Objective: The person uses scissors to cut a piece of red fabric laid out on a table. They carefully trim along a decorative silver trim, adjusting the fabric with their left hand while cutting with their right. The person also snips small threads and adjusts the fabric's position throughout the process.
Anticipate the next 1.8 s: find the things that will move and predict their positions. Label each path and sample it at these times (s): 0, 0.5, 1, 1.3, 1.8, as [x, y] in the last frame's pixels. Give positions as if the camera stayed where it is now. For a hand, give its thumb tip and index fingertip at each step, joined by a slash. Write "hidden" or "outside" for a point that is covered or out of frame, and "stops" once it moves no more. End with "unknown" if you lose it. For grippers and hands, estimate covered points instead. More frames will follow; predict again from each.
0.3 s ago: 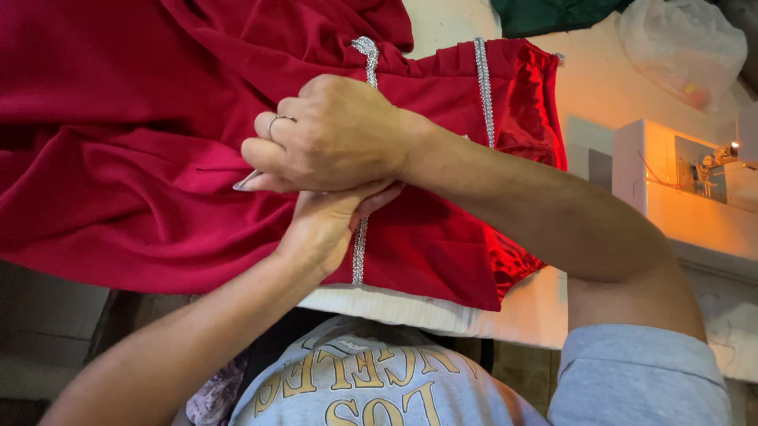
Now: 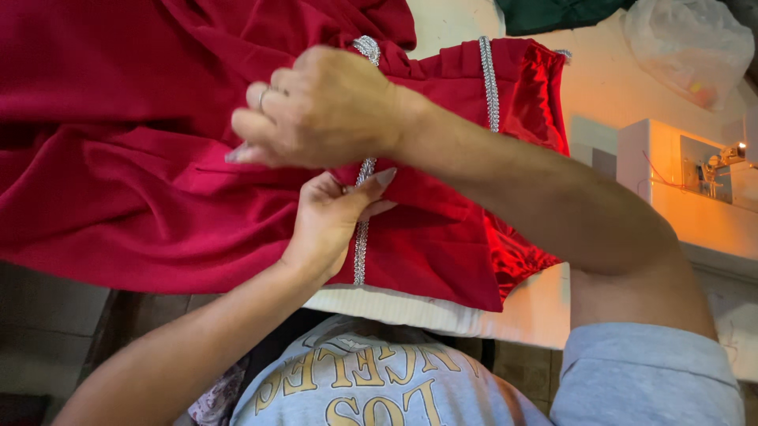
small metal thread snips: hidden hidden hidden [463, 173] [445, 183]
left hand: [387, 177]/[386, 164] [404, 194]/[377, 223] [391, 171]/[358, 211] [384, 173]/[362, 209] [384, 176]/[386, 172]
right hand: [229, 160]/[267, 120] [173, 128]/[207, 86] [78, 164]/[157, 19] [428, 221]/[446, 182] [421, 213]/[434, 203]

